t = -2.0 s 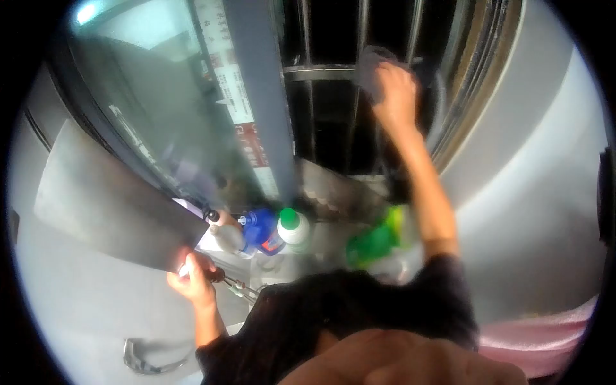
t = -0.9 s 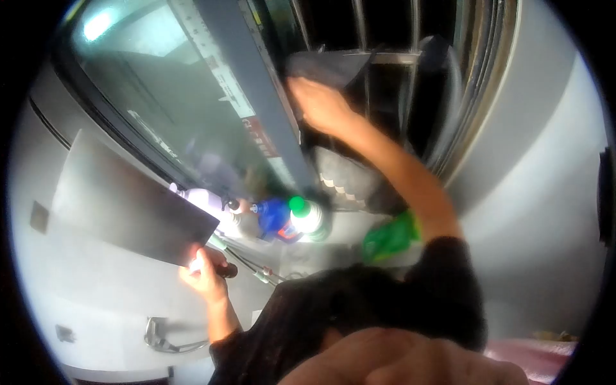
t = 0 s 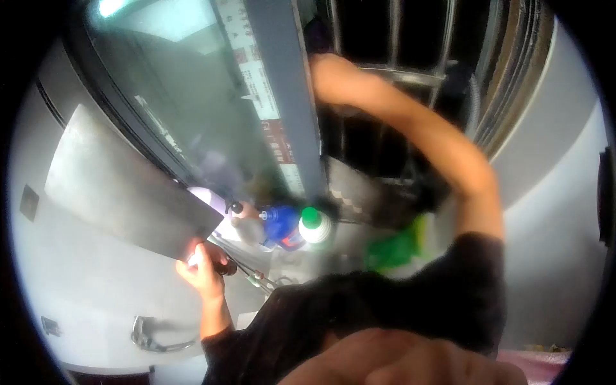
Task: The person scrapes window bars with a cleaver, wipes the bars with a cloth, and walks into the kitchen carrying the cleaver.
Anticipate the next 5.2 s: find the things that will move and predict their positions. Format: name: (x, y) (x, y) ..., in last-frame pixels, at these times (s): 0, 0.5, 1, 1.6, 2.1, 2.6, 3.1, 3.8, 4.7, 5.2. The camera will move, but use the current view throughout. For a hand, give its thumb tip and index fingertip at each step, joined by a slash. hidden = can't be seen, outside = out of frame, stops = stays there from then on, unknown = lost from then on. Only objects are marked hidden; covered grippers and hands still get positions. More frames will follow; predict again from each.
steel cleaver with dark handle: (127, 191) (132, 177) (130, 184) (133, 189) (152, 170) (152, 166) (128, 185) (141, 168) (138, 170) (145, 158)
grey and purple cloth: (321, 44) (333, 84) (410, 129) (370, 69) (374, 90) (328, 58) (343, 102) (362, 90) (415, 64) (435, 73)
left hand: (197, 241)/(200, 239) (193, 233)/(197, 232) (186, 239)/(186, 232) (188, 240)/(189, 236) (208, 232)/(212, 231) (207, 228)/(210, 225) (189, 234)/(190, 231) (194, 219)/(199, 219) (188, 216)/(194, 220) (202, 214)/(207, 214)
right hand: (316, 80)/(311, 77) (355, 97)/(357, 91) (444, 136)/(429, 127) (359, 91)/(365, 83) (370, 102)/(368, 97) (304, 76)/(299, 73) (332, 125)/(334, 117) (359, 114)/(357, 115) (394, 71)/(407, 73) (414, 77)/(422, 69)

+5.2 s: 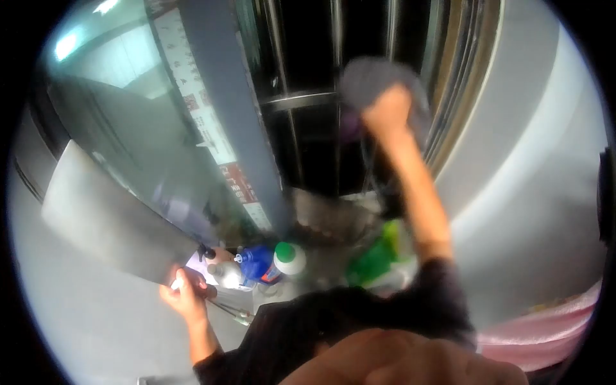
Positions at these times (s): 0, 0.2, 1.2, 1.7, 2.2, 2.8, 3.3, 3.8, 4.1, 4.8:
steel cleaver with dark handle: (114, 219) (117, 208) (124, 214) (120, 228) (121, 228) (123, 228) (136, 216) (131, 218) (129, 220) (141, 209)
grey and purple cloth: (381, 89) (357, 30) (316, 96) (301, 98) (293, 92) (284, 86) (311, 166) (298, 126) (319, 178) (346, 143)
right hand: (362, 97)/(368, 87) outside (310, 107)/(303, 103) (298, 108)/(300, 103) unknown

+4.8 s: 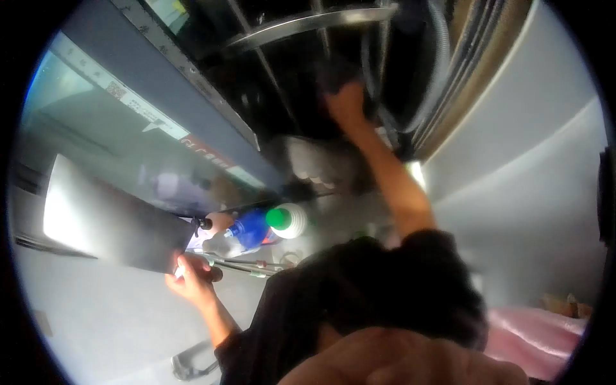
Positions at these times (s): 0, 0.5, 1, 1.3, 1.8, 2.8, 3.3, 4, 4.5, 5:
steel cleaver with dark handle: (114, 219) (106, 217) (101, 212) (100, 217) (109, 178) (112, 212) (122, 207) (108, 238) (123, 213) (122, 187)
grey and purple cloth: (341, 77) (394, 81) (388, 60) (389, 46) (385, 96) (386, 100) (382, 86) (360, 113) (360, 123) (354, 111)
left hand: (178, 253)/(182, 251) (184, 252)/(192, 253) (180, 244)/(192, 251) (177, 247)/(190, 253) (183, 234)/(197, 245) (188, 245)/(203, 259) (189, 237)/(206, 252) (183, 263)/(200, 277) (199, 255)/(213, 266) (190, 233)/(202, 246)
right hand: (321, 86)/(331, 79) (369, 84)/(390, 96) (402, 55)/(384, 54) (369, 41)/(375, 48) (369, 101)/(372, 94) (392, 90)/(384, 90) (370, 100)/(374, 94) (356, 118)/(353, 117) (347, 129)/(347, 127) (347, 126)/(347, 125)

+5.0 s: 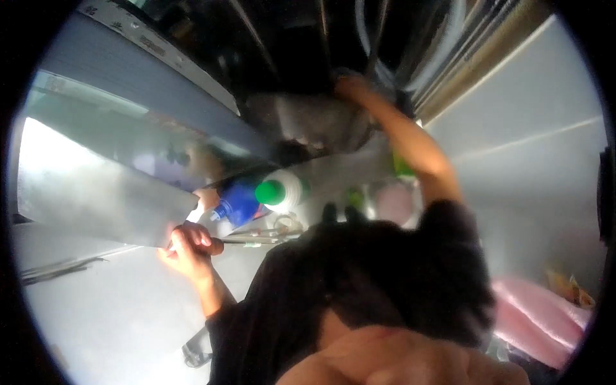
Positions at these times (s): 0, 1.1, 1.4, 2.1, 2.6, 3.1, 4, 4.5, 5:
steel cleaver with dark handle: (100, 191) (92, 228) (90, 238) (98, 258) (102, 266) (103, 270) (115, 299) (129, 316) (134, 331)
grey and purple cloth: (346, 77) (312, 89) (319, 91) (344, 78) (348, 88) (348, 91) (301, 104) (304, 105) (430, 74)
translucent grey plastic bag: (312, 121) (312, 121) (312, 121) (312, 121) (312, 121) (312, 121) (312, 121) (309, 131) (359, 92)
left hand: (173, 225)/(186, 237) (181, 234)/(200, 244) (172, 249)/(184, 248) (162, 257)/(177, 261) (166, 262)/(182, 268) (167, 269)/(186, 275) (170, 283)/(188, 284) (181, 306)/(200, 308) (183, 315)/(201, 320)
right hand: (338, 93)/(339, 91) (306, 105)/(307, 104) (320, 101)/(321, 100) (339, 90)/(339, 84) (342, 101)/(345, 98) (345, 103)/(344, 101) (304, 133)/(308, 101) (307, 136)/(312, 107) (397, 96)/(414, 76)

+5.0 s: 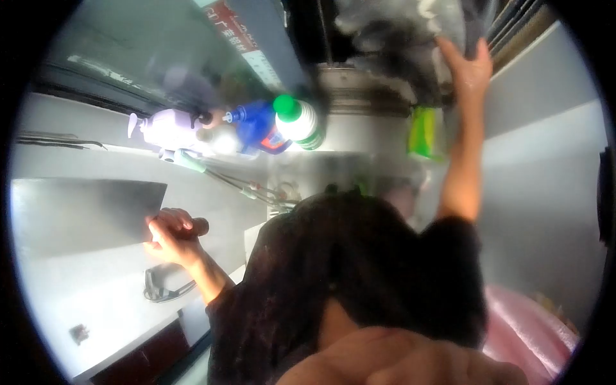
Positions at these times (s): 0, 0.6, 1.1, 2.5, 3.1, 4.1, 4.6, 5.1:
steel cleaver with dark handle: (87, 216) (84, 211) (84, 189) (96, 179) (102, 192) (100, 206) (100, 208) (105, 206)
grey and purple cloth: (470, 31) (478, 43) (471, 55) (442, 46) hidden (387, 21) (385, 36) (409, 44)
translucent grey plastic bag: (402, 37) (408, 41) (406, 53) (398, 26) (400, 44) (341, 45) (337, 57) (332, 63)
left hand: (151, 215)/(169, 228) (156, 210)/(174, 219) (158, 202)/(177, 212) (178, 199)/(194, 201) (175, 206)/(192, 217) (171, 218)/(186, 228) (176, 224)/(191, 230) (177, 222)/(192, 226)
right hand: (439, 40)/(455, 32) (448, 37)/(469, 33) (451, 38)/(470, 34) (431, 45)/(444, 47) (425, 49)/(416, 41) (368, 38)/(391, 32) (360, 60)/(389, 42) (382, 67)/(415, 53)

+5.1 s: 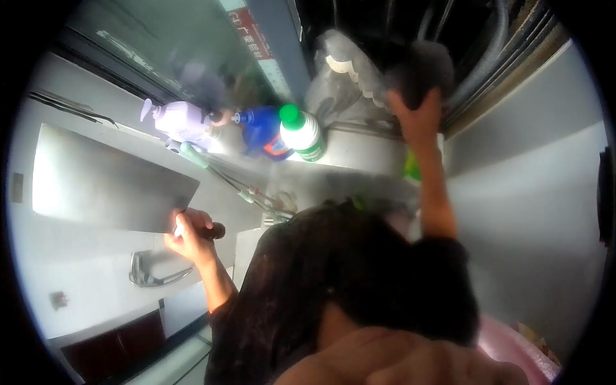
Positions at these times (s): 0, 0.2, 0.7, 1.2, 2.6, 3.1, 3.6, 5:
steel cleaver with dark handle: (110, 183) (112, 168) (118, 147) (135, 121) (133, 108) (117, 133) (111, 150) (116, 126)
grey and purple cloth: (420, 73) (391, 74) (371, 50) (365, 56) (378, 108) (376, 94) outside outside
translucent grey plastic bag: (345, 83) (335, 76) (333, 59) (326, 57) (343, 59) stops
left hand: (177, 211)/(190, 217) (179, 202)/(191, 210) (182, 186)/(194, 187) (192, 168)/(201, 177) (194, 154)/(204, 161) (180, 178)/(189, 177) (168, 185)/(174, 186) (172, 170)/(180, 171)
right hand: (391, 92)/(424, 82) (353, 108)/(381, 79) (344, 74)/(369, 57) (338, 75)/(359, 65) (356, 128)/(366, 119) (359, 102)/(378, 101) outside outside

